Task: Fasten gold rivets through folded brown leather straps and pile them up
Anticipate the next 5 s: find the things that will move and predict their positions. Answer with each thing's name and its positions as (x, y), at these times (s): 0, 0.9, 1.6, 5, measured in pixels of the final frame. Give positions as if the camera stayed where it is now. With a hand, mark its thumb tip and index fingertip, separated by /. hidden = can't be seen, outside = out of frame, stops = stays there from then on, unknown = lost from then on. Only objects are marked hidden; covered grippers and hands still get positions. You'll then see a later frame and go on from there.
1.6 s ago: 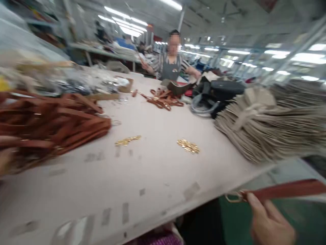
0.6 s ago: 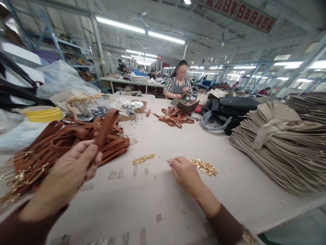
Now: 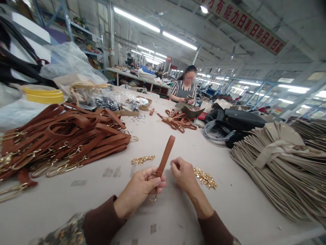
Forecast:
brown leather strap with gold clasp: (163, 162) (176, 175) (178, 178) hidden
left hand: (166, 178)/(165, 172) (169, 196)/(178, 197) (170, 189)/(173, 179) unknown
right hand: (172, 163)/(170, 167) (169, 193)/(170, 194) (189, 186)/(188, 182) (221, 222)/(218, 213)

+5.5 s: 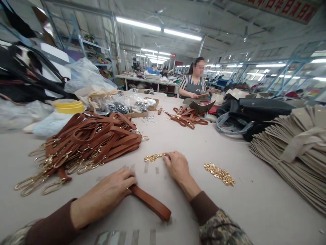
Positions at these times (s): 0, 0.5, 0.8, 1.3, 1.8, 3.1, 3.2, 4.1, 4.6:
brown leather strap with gold clasp: (148, 199) (155, 187) (186, 173) (194, 177) (194, 176) (186, 170) (187, 169) (189, 174) (189, 176)
left hand: (132, 185)/(138, 189) (139, 187)/(143, 190) (176, 181)/(178, 183) (187, 189)/(196, 188) (186, 189)/(196, 187) (182, 182)/(183, 177) (182, 183)/(182, 179) (180, 181)/(181, 181) (179, 185)/(183, 186)
right hand: (166, 157)/(166, 156) (181, 158)/(182, 163) (201, 178)/(199, 178) (187, 190)/(185, 190) (186, 189)/(184, 191) (219, 174)/(218, 176) (220, 174)/(219, 177) (217, 180)/(215, 184) (186, 189)/(180, 187)

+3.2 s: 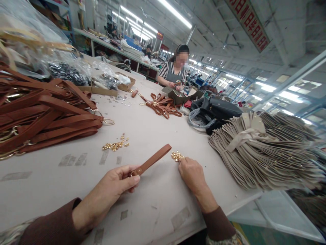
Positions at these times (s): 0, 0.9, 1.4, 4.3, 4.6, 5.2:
brown leather strap with gold clasp: (152, 161) (154, 165) (153, 167) hidden hidden hidden
brown leather strap with gold clasp: hidden hidden hidden hidden (118, 125) (150, 161)
left hand: (143, 176)/(145, 170) (142, 174)/(144, 173) (140, 178)/(145, 178) unknown
right hand: (183, 163)/(182, 165) (179, 168)/(177, 172) (147, 182)/(141, 180) (130, 151)/(123, 149) (140, 156)/(136, 155) (147, 179)/(144, 180)

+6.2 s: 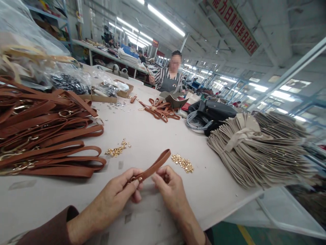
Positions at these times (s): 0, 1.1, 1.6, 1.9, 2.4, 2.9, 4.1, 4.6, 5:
brown leather strap with gold clasp: (153, 168) (148, 166) (146, 163) (146, 163) (145, 164) (145, 164) (146, 163) (145, 161) (145, 161)
left hand: (142, 178)/(148, 174) (138, 177)/(141, 173) (136, 172)/(138, 170) (137, 173)/(138, 170) (136, 173)/(139, 170) (135, 173)/(138, 170) (136, 173)/(138, 171) stops
right hand: (156, 174)/(158, 176) (175, 159)/(174, 161) (175, 158)/(172, 157) (174, 159)/(171, 160) (173, 157)/(173, 160) (173, 157)/(170, 156) (178, 159)/(173, 158) (173, 159)/(168, 157) (168, 160)/(166, 163)

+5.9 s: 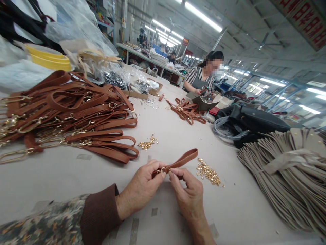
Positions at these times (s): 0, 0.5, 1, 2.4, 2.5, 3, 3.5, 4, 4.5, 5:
brown leather strap with gold clasp: (178, 163) (184, 165) (187, 172) outside outside hidden hidden hidden hidden hidden
brown leather strap with gold clasp: hidden hidden hidden hidden hidden hidden hidden (176, 153) (169, 155) (172, 160)
left hand: (165, 173)/(171, 173) (168, 177)/(177, 176) (176, 188)/(175, 189) unknown
right hand: (173, 175)/(169, 172) (175, 173)/(179, 172) (177, 187)/(184, 182) outside outside outside (180, 172)/(177, 172) (178, 174)/(177, 176) (177, 175)/(178, 180) (180, 178)/(175, 178)

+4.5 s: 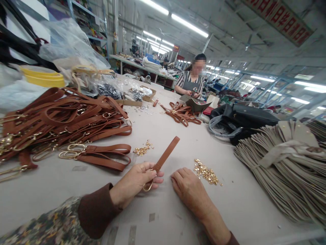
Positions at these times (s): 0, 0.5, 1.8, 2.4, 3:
brown leather strap with gold clasp: (163, 159) (166, 163) (178, 173) (182, 173) (172, 174)
left hand: (162, 172)/(161, 170) (163, 178)/(164, 175) (167, 192)/(176, 199) (168, 189)/(178, 184) (167, 178)/(167, 175)
right hand: (174, 177)/(174, 183) (176, 181)/(172, 181) (167, 192)/(173, 191) (170, 186)/(172, 187) (198, 173)/(195, 175)

